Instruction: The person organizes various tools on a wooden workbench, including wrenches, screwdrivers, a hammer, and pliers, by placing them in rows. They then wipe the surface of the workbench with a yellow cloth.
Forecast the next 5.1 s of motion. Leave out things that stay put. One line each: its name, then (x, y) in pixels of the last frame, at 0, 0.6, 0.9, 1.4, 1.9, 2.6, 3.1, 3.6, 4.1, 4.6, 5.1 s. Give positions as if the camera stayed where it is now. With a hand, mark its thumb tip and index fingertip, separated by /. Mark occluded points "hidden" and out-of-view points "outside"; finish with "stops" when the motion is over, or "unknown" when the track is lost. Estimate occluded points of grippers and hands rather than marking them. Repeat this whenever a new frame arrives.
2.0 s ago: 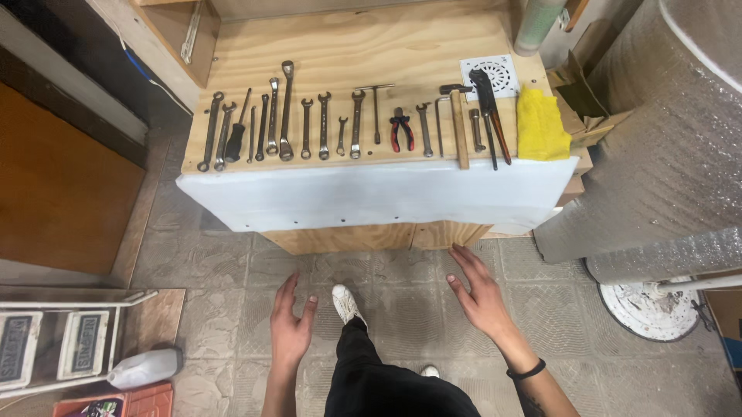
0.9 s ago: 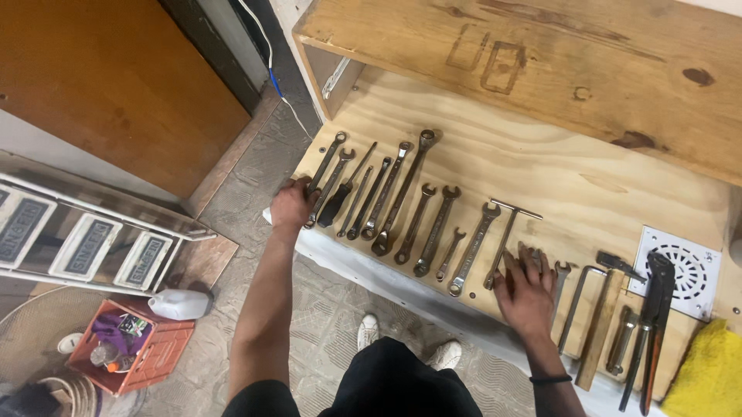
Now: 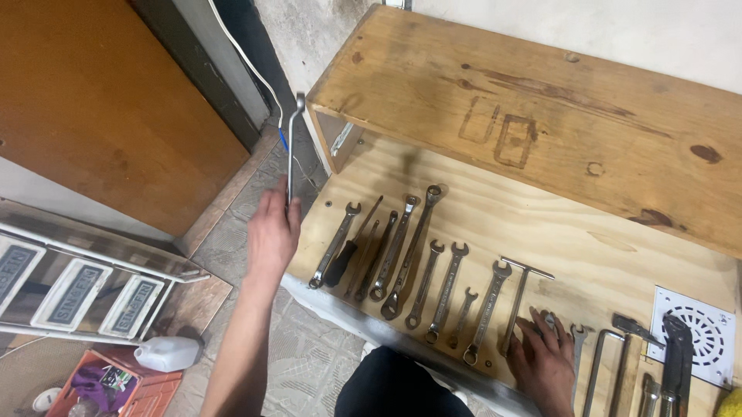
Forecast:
dark medium ring wrench: (291, 151) (358, 31) (363, 32) (370, 33) stops
silver combination wrench: (335, 244) (335, 244) (335, 244) (335, 244) (334, 234) (338, 193) (358, 64) (364, 54) (367, 59) stops
left hand: (297, 199)/(287, 177) (353, 54)/(342, 39) (353, 53)/(347, 40) (342, 125)/(334, 102) (330, 253)/(327, 236) (330, 223)/(329, 199) (352, 84)/(352, 61) (347, 70)/(354, 68) (357, 116)/(352, 90) (345, 271)/(334, 251) (343, 273)/(332, 253)

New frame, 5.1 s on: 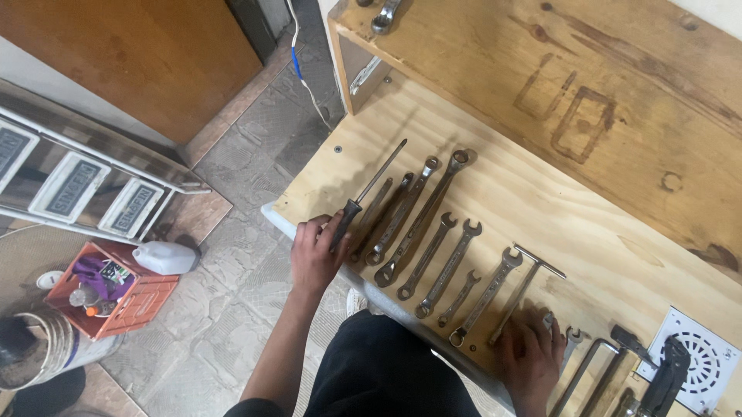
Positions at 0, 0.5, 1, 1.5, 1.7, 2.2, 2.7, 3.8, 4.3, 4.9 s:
black-handled screwdriver: (356, 204) (407, 52) outside stops
thin small wrench: (371, 211) (371, 211) (371, 211) (371, 211) (371, 211) (371, 211) (366, 203) outside (464, 35) (464, 35)
left hand: (347, 234)/(339, 212) (390, 98)/(382, 62) (436, 19)/outside (413, 62)/(398, 18) (378, 153)/(371, 124) (362, 225)/(355, 211) (356, 225)/(354, 216) (433, 15)/(433, 20) (383, 144)/(385, 131) (376, 232)/(374, 214)

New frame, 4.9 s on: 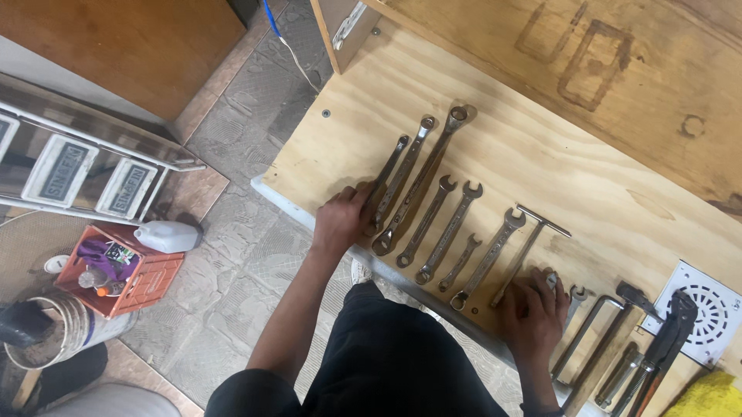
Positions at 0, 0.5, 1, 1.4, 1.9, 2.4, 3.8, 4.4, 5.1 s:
slim black ring wrench: (381, 180) (380, 156) outside outside outside stops
shiny offset ring wrench: (400, 175) (400, 175) (400, 175) (400, 175) (400, 175) (402, 172) outside outside outside
left hand: (374, 201)/(371, 182) (363, 202)/(364, 176) (429, 15)/outside outside (432, 76)/(432, 40) (389, 206)/(388, 184) (465, 19)/outside outside (408, 146)/(405, 121)

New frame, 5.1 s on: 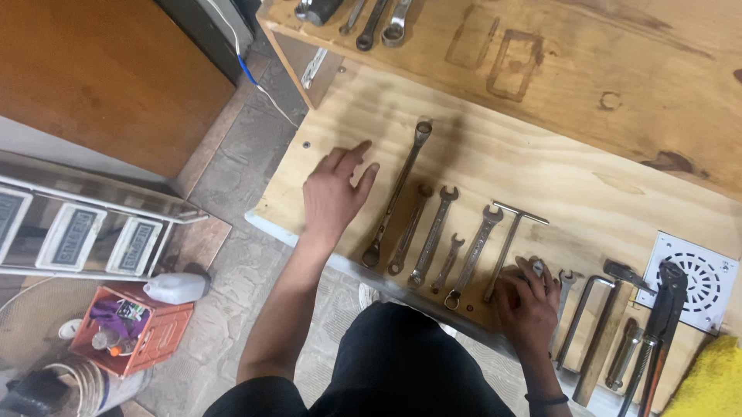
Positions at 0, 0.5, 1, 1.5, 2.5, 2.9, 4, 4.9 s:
long large ring wrench: (398, 193) (398, 186) (392, 187) (397, 156) outside outside outside outside
dull medium combination wrench: (410, 229) (410, 229) (410, 229) (410, 229) (410, 229) (410, 229) (413, 221) (446, 85)
left hand: (374, 164)/(368, 143) (392, 237)/(383, 209) (376, 236)/(379, 210) (370, 240)/(364, 207) (428, 24)/(423, 7) (425, 37)/(421, 11) (410, 244)/(410, 220) (431, 134)/(442, 95)

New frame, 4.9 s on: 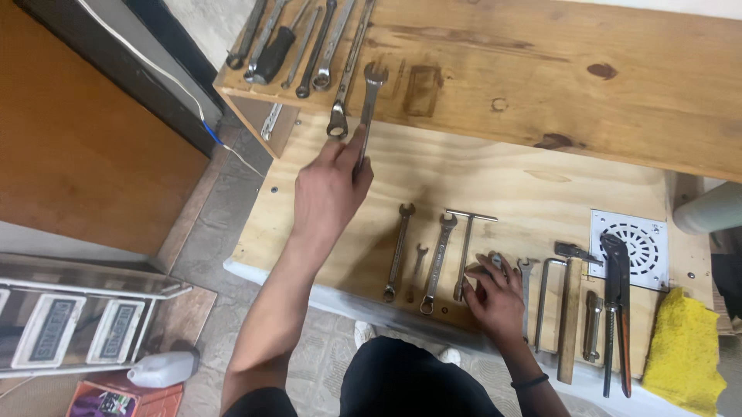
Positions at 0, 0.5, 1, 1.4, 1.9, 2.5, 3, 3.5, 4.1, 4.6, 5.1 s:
dull medium combination wrench: (365, 122) (378, 67) (376, 60) (390, 54) stops
embossed silver combination wrench: (398, 251) (398, 251) (398, 251) (398, 251) (397, 248) (384, 225) (394, 80) (398, 54) (421, 43) stops
short small combination wrench: (415, 272) (415, 272) (415, 272) (415, 272) (415, 272) (415, 272) (415, 272) (415, 272) (415, 272) (417, 263) (415, 254)
left hand: (362, 161)/(363, 129) (370, 76)/(371, 84) (383, 73)/(375, 58) (393, 212)/(387, 187) (401, 275)/(397, 259) (377, 269)/(385, 239) (386, 133)/(389, 106) (401, 74)/(398, 63) (409, 121)/(403, 100) (426, 278)/(420, 259) (417, 274)/(422, 254)

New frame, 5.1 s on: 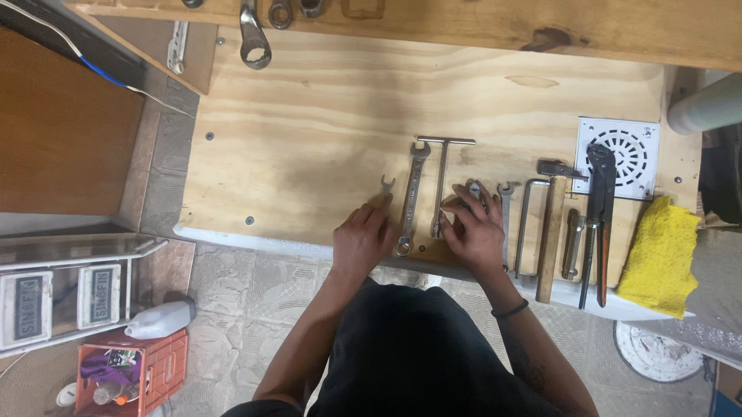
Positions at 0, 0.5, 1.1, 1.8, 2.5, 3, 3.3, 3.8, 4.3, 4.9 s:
short small combination wrench: (381, 203) (362, 22) outside stops
large silver combination wrench: (412, 198) (412, 198) (412, 198) (412, 198) (412, 191) (405, 149) outside outside outside outside
left hand: (387, 221)/(391, 198) (365, 56)/(362, 38) outside (400, 155)/(395, 123) (413, 218)/(418, 188) (404, 199)/(411, 161) (396, 36)/outside outside outside (365, 212)/(360, 207)
right hand: (442, 219)/(443, 209) (443, 219)/(445, 208) (448, 222)/(448, 209) (444, 214)/(446, 205) (444, 216)/(445, 207) (443, 218)/(445, 207) (446, 216)/(448, 204) (451, 219)/(452, 208) (446, 221)/(450, 205) (433, 184)/(440, 178)

